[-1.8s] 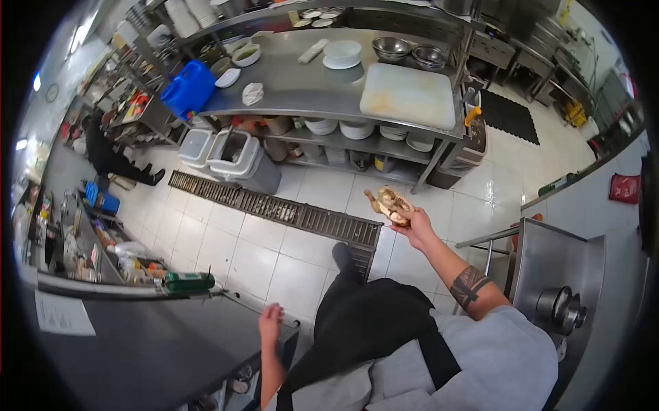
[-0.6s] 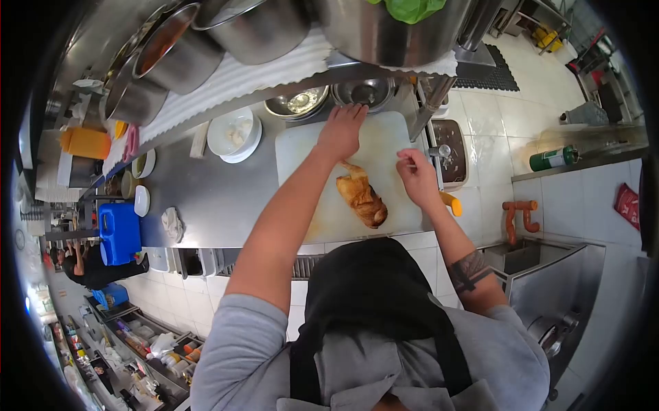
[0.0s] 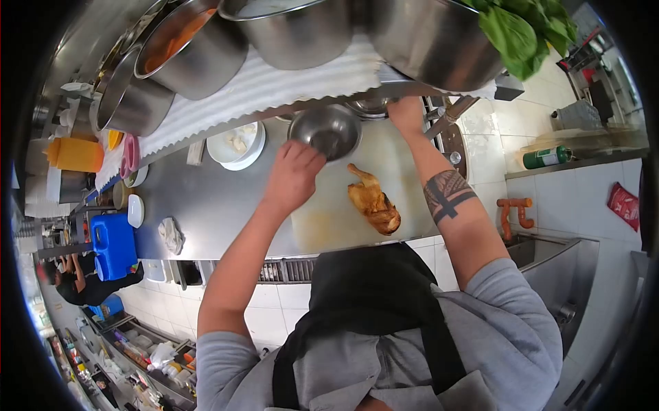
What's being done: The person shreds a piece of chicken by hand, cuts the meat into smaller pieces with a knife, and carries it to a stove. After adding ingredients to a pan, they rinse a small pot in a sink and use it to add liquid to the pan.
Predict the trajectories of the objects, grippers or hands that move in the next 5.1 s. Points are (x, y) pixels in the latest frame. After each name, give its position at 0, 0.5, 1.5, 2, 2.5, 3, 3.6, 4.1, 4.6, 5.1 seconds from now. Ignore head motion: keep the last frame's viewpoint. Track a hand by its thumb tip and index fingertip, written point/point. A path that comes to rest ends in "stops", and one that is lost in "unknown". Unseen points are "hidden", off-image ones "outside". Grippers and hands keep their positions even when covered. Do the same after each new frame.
roasted half chicken: (374, 202) (374, 202) (374, 202) (374, 202) (371, 199) (375, 201) (367, 208) (368, 201) (361, 198) (365, 203)
small steel bowl: (325, 132) (341, 114) (383, 106) (271, 149) (256, 210) stops
stack of steel bowls: (371, 107) (404, 134) (420, 169) (380, 108) (371, 94) stops
left hand: (311, 167)/(321, 159) (317, 133)/(328, 124) (364, 114)/(367, 108) (264, 192)/(267, 185) (266, 245)/(265, 227) (356, 217)/(369, 188) (367, 220)/(365, 201) (369, 210)/(363, 196) (365, 209)/(354, 194) (361, 205)/(357, 194)
right hand: (391, 97)/(405, 93) (423, 151)/(426, 157) (435, 191)/(431, 189) (397, 121)/(395, 120) (377, 225)/(392, 196) (394, 223)/(387, 219) (385, 212)/(383, 197) (376, 206)/(377, 189) (367, 204)/(365, 197) (367, 199)/(365, 192)

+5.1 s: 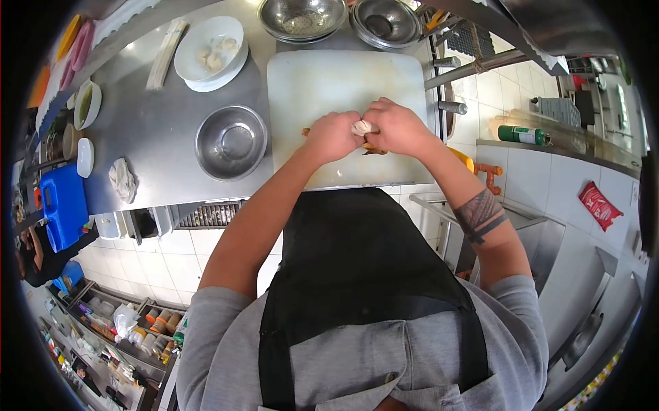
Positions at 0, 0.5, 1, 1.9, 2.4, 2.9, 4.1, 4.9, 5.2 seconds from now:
roasted half chicken: (362, 138) (368, 138) (372, 136) (313, 101) (224, 157) (220, 144) (230, 155) (222, 148) (223, 147)
white chicken meat piece: hidden (373, 124) (399, 112) (401, 122) (356, 136) (335, 134) stops
left hand: (362, 140)/(358, 126) (361, 137)/(355, 125) (361, 141)/(357, 125) (316, 115)/(320, 97) (214, 173)/(227, 156) (213, 144)/(204, 121) (208, 166)/(208, 136) (201, 169)/(199, 137) (202, 170)/(198, 132)
right hand: (373, 133)/(371, 125) (380, 134)/(375, 119) (404, 112)/(406, 108) (410, 121)/(408, 119) (366, 129)/(362, 128) (431, 134)/(436, 126) (249, 144)/(250, 129) (267, 131)/(263, 125) (262, 148)/(256, 128)

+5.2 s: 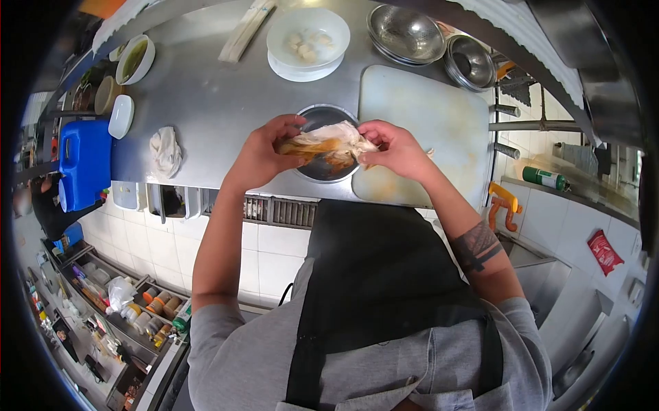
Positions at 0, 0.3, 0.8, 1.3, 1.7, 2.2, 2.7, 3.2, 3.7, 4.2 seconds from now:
roasted half chicken: (324, 144) (312, 145) (304, 150) (314, 148) (328, 140) (342, 142) (340, 143) (328, 160) (315, 125) (327, 149)
small steel bowl: (327, 142) (327, 142) (327, 142) (327, 142) (327, 142) (327, 142) (327, 142) (327, 142) (328, 154) (326, 165)
smaller chicken meat strip: hidden (361, 140) (353, 144) (381, 132) (393, 135) (362, 139) (376, 133) (422, 146) stops
left hand: (302, 163)/(304, 121) (289, 160)/(288, 121) (284, 167)/(284, 127) (297, 166)/(294, 125) (307, 144)/(324, 115) (331, 161)/(338, 129) (327, 139)/(329, 139) (329, 128)/(329, 114) (360, 145)/(358, 130) (348, 201)/(350, 186)
right hand: (364, 155)/(360, 134) (363, 148)/(356, 126) (363, 147)/(362, 137) (403, 128)/(404, 119) (412, 135)/(404, 125) (376, 132)/(366, 128) (381, 133)/(382, 124) (431, 151)/(432, 140) (517, 189)/(516, 185) (340, 138)/(340, 111)

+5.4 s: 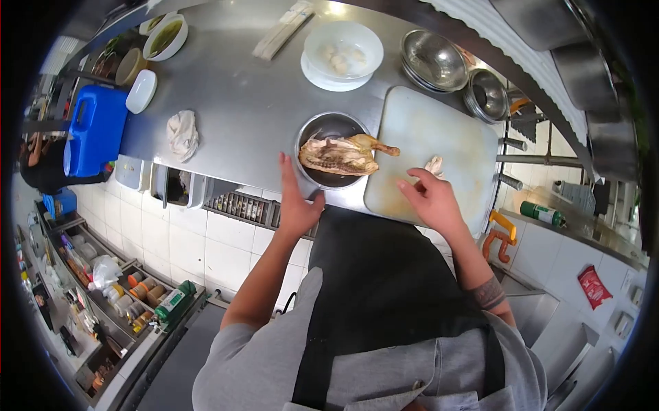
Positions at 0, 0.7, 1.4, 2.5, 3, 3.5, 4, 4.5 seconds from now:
yellow-handled knife: (504, 224) (507, 224) (497, 222) (482, 238) (483, 232) (482, 226) (491, 226) (488, 234)
white chicken meat piece: hidden (452, 188) (474, 209) (468, 216) stops
left hand: (321, 191)/(289, 156) (435, 190)/(433, 179) (462, 202)/(464, 195) (460, 207)/(462, 204) (460, 207)/(461, 202) (457, 205)/(458, 200) (458, 201)/(466, 199) (458, 218)/(461, 200)
right hand: (401, 187)/(411, 176) (500, 212)/(499, 218) (486, 240)/(492, 238) (479, 269)/(480, 267) (478, 257)/(478, 255) (477, 249)/(478, 245) (480, 252)/(481, 251) (478, 261)/(480, 261)

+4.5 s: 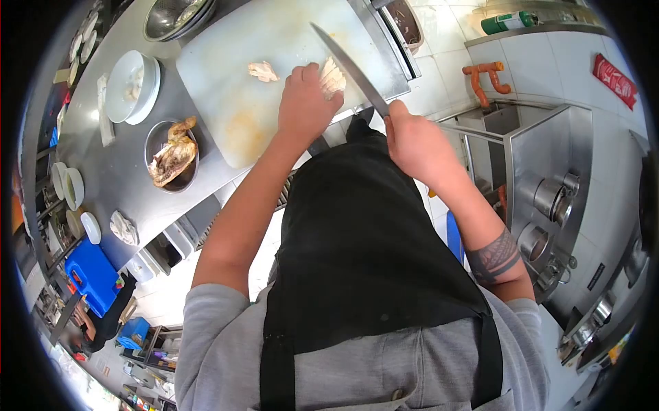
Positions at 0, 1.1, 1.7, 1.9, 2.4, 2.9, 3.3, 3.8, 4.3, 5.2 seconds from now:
yellow-handled knife: (364, 84) (326, 83) (320, 83) (313, 116) (302, 116) (286, 102) (289, 115) (315, 91) (298, 97) (353, 71)
smaller chicken meat strip: (263, 71) (263, 71) (265, 74) (266, 75) (293, 94) (296, 95) (293, 88) (303, 83) (301, 84) (300, 78)
left hand: (334, 94)/(319, 74) (327, 93)/(321, 79) (292, 82)/(291, 67) (266, 84)/(267, 65) (284, 100)/(282, 88) (288, 97)/(285, 90) (283, 99)/(283, 92) (298, 96)/(296, 75) (298, 96)/(294, 83) (311, 82)/(291, 59)
right hand: (394, 127)/(401, 124) (364, 115)/(364, 108) (359, 112)/(359, 103) (358, 147)/(359, 137) (362, 136)/(365, 132) (345, 120)/(344, 114) (347, 142)/(349, 135) (373, 115)/(373, 106) (350, 121)/(350, 117) (382, 90)/(390, 92)

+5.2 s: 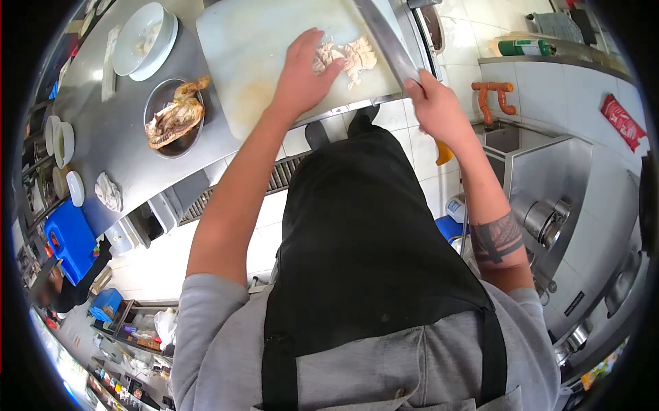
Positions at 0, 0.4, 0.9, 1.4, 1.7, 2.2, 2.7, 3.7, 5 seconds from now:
yellow-handled knife: (396, 57) (375, 73) (309, 48) (440, 76) (467, 46) (577, 61) (545, 82) (544, 22) hidden
white chicken meat piece: (351, 58) (330, 48) (300, 37) (289, 46) (384, 71) (419, 50) (389, 59) outside hidden
left hand: (339, 63)/(322, 37) (377, 43)/(366, 28) (291, 18)/(306, 13) (273, 34)/(285, 23) (364, 46)/(382, 43) (392, 33)/(401, 28) (360, 46)/(372, 35) outside unknown
right hand: (410, 84)/(416, 88) (367, 102)/(376, 108) (318, 97)/(328, 92) (445, 116)/(445, 119) (447, 97)/(452, 96) (474, 101)/(475, 87) (509, 101)/(507, 107) (542, 45)/(536, 47) outside

